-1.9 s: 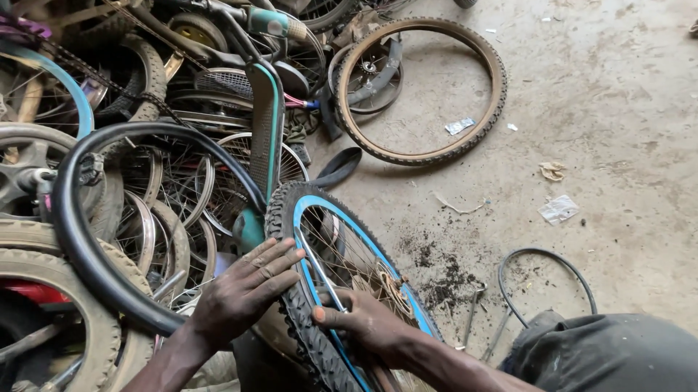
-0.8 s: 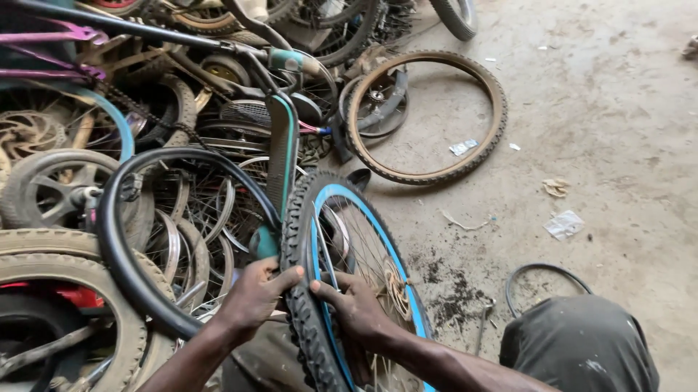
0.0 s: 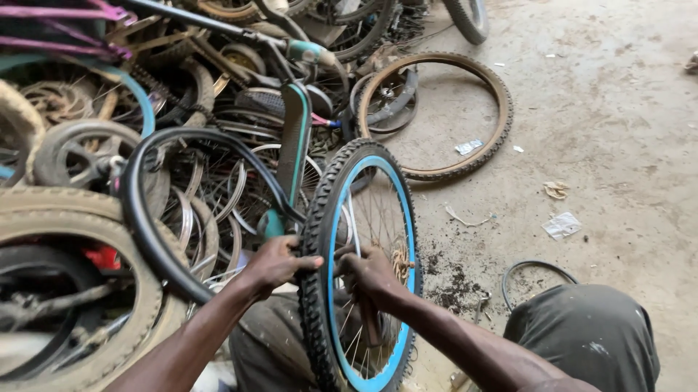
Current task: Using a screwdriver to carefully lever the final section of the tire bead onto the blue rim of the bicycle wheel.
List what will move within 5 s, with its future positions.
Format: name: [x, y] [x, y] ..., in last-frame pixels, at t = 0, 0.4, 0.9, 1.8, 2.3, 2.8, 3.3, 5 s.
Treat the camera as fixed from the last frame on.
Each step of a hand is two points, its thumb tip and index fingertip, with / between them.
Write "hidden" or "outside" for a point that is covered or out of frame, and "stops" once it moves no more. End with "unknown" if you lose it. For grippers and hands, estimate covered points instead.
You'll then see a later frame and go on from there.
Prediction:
bicycle wheel with blue rim and black knobby tire: [360, 267] [353, 270] [429, 207] [433, 243] [427, 250] [427, 235] [416, 234] [557, 208]
long screwdriver with wooden handle: [361, 268] [365, 277] [459, 209] [510, 201] [463, 184] [438, 154] [429, 153] [441, 189]
left hand: [327, 259]/[319, 252] [341, 264]/[333, 257] [436, 235]/[402, 240] [442, 185]/[445, 161] [441, 213]/[448, 193] [417, 200]/[425, 181] [412, 211]/[408, 197] [451, 191]/[448, 163]
right hand: [339, 258]/[337, 253] [342, 245]/[346, 259] [441, 212]/[435, 215] [488, 192]/[482, 172] [447, 206]/[442, 172] [444, 181]/[440, 176] [436, 184]/[441, 167] [446, 187]/[446, 204]

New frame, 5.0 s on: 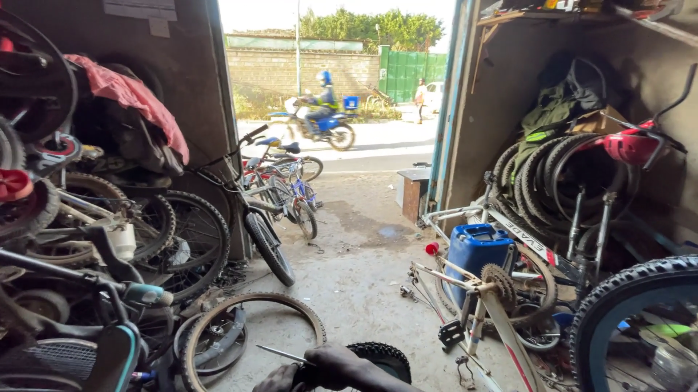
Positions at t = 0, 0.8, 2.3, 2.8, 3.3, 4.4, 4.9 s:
bicycle wheel with blue rim and black knobby tire: [371, 365] outside [300, 377] [276, 381] [280, 382] [284, 386] [279, 390]
long screwdriver with wooden handle: [305, 362] [327, 351] [358, 348] [333, 332] [335, 328] [349, 344] [337, 337]
left hand: [304, 385]/[297, 362] [305, 384]/[302, 372] [296, 345]/[292, 358] [273, 356]/[271, 368] [278, 359]/[270, 373] [282, 357]/[281, 368] [280, 357]/[282, 366]
right hand: [309, 359]/[311, 372] [323, 371]/[324, 366] [342, 346]/[333, 342] [318, 340]/[303, 341] [324, 332]/[301, 342] [329, 356]/[313, 355] [314, 357]/[321, 361]

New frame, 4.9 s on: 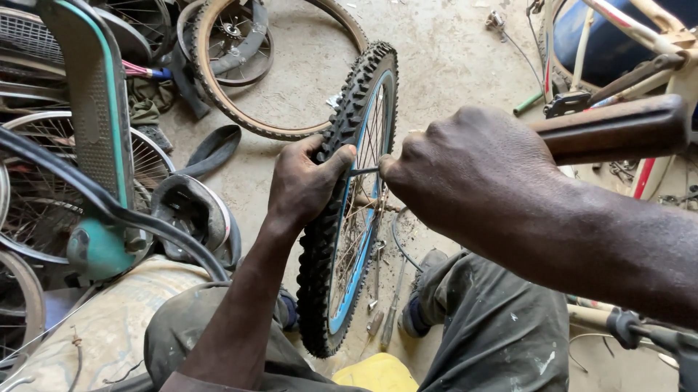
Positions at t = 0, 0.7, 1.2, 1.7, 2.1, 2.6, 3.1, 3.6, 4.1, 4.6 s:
bicycle wheel with blue rim and black knobby tire: [349, 199] [340, 212] [368, 216] [371, 216] [388, 215] [398, 222] [391, 224] [400, 223] stops
long screwdriver with wooden handle: [496, 150] [444, 166] [445, 210] [371, 321] [369, 313] [373, 322] [371, 327] [387, 333] [376, 327] [391, 333]
left hand: [352, 147]/[351, 158] [345, 151]/[343, 169] [383, 156]/[373, 172] [370, 167]/[364, 176] [374, 176]/[372, 188] [385, 193]/[380, 202] [379, 197]/[375, 204] [392, 201]/[386, 209] [383, 198]/[380, 207] [387, 205]/[378, 217]
right hand: [429, 175]/[444, 187] [398, 196]/[417, 206] [433, 222]/[427, 217] [363, 274]/[371, 218] [369, 261]/[376, 216] [379, 263]/[382, 219] [375, 275]/[375, 230] [387, 284]/[383, 238] [379, 274]/[379, 231] [392, 271]/[389, 225]

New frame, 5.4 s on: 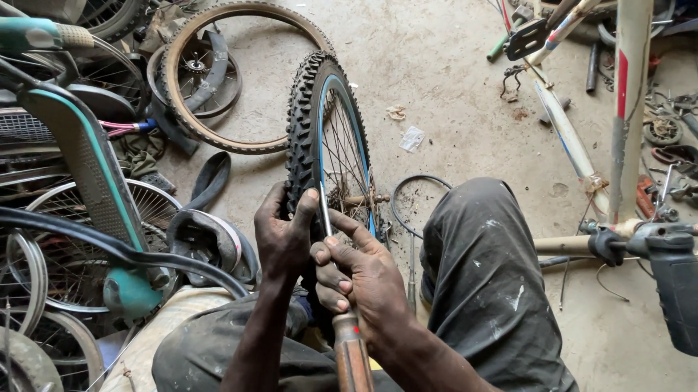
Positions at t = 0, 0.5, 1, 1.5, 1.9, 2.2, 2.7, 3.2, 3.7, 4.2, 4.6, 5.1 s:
bicycle wheel with blue rim and black knobby tire: [333, 196] [338, 204] [337, 204] [346, 203] [356, 205] [370, 206] [363, 206] [361, 212] [357, 214] [336, 222] [326, 224] [312, 233]
long screwdriver with wooden handle: [340, 296] [345, 303] [334, 307] [349, 306] [365, 314] [372, 319] [384, 320] [383, 328] [368, 334] [401, 319] [398, 311] [475, 191]
left hand: [309, 191]/[311, 203] [314, 202]/[311, 207] [314, 204]/[309, 210] [320, 207]/[318, 199] [332, 204]/[329, 211] [345, 208]/[342, 210] [341, 227]/[334, 217] [345, 228]/[337, 209] [339, 225]/[333, 213] [311, 227]/[308, 216] [308, 229]/[302, 210] [302, 233]/[296, 218]
right hand: [327, 243]/[323, 212] [330, 244]/[321, 219] [323, 245]/[319, 219] [336, 253]/[326, 222] [349, 252]/[334, 216] [359, 257]/[346, 219] [365, 262]/[349, 227] [362, 266]/[345, 234] [355, 272]/[346, 235] [376, 257]/[359, 220] [360, 264]/[340, 227] [396, 202]/[367, 195]

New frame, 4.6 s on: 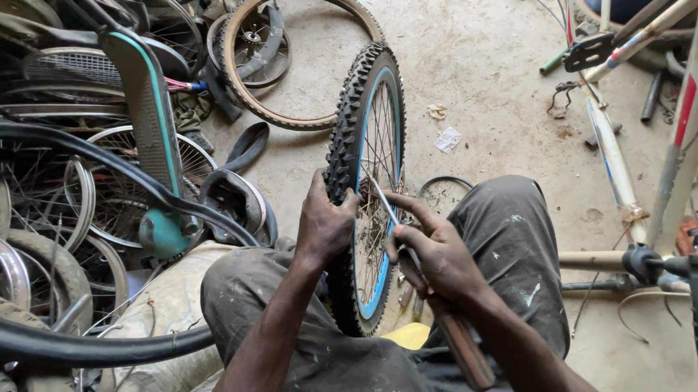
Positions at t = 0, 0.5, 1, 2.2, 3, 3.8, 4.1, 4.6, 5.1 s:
bicycle wheel with blue rim and black knobby tire: [365, 191] [351, 196] [328, 196] [348, 189] stops
long screwdriver with wooden handle: [423, 278] [528, 164] [453, 92] [387, 43] [381, 60] [388, 62] [402, 67] [401, 63] [361, 67]
left hand: [349, 191]/[345, 174] [343, 194]/[337, 181] [320, 192]/[318, 171] [358, 211]/[349, 182] [357, 218]/[330, 179] [358, 219]/[334, 181] [352, 217]/[340, 187] [345, 213]/[346, 197] [359, 216]/[351, 192]
right hand: [395, 228]/[381, 192] [447, 167]/[418, 159] [399, 114]/[360, 126] [381, 117]/[381, 115] [368, 146]/[377, 123] [375, 140]/[387, 120] [385, 125]/[395, 124] [374, 157]/[387, 121] [367, 137]/[373, 112]

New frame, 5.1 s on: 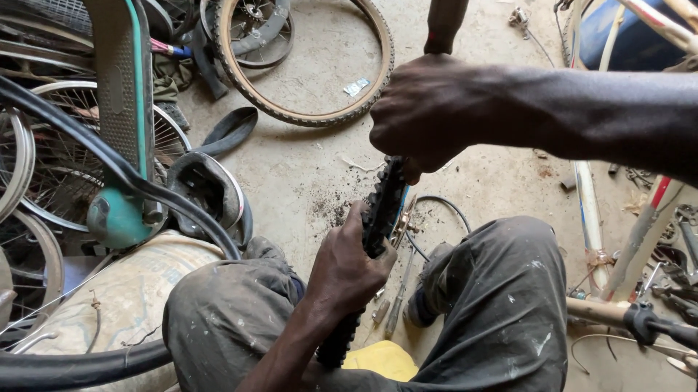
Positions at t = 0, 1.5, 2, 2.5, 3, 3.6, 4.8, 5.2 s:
bicycle wheel with blue rim and black knobby tire: [378, 218] [384, 219] [381, 214] [386, 219] [376, 218] [369, 229] [429, 224] [467, 252]
long screwdriver with wooden handle: [431, 85] [464, 89] [500, 69] [543, 157] [548, 173] [467, 256] [455, 288] [489, 349]
left hand: [391, 248]/[383, 219] [396, 243]/[365, 198] [388, 240]/[361, 201] [369, 238]/[370, 217] [364, 232]/[364, 217] [368, 233]/[354, 234] [417, 194]/[395, 193] [485, 248]/[444, 206]
right hand: [418, 164]/[434, 139] [430, 168]/[445, 144] [436, 169]/[466, 125] [453, 206]/[474, 202] [442, 198]/[435, 196] [431, 204]/[423, 201] [445, 279]/[428, 239] [486, 328]/[463, 302]

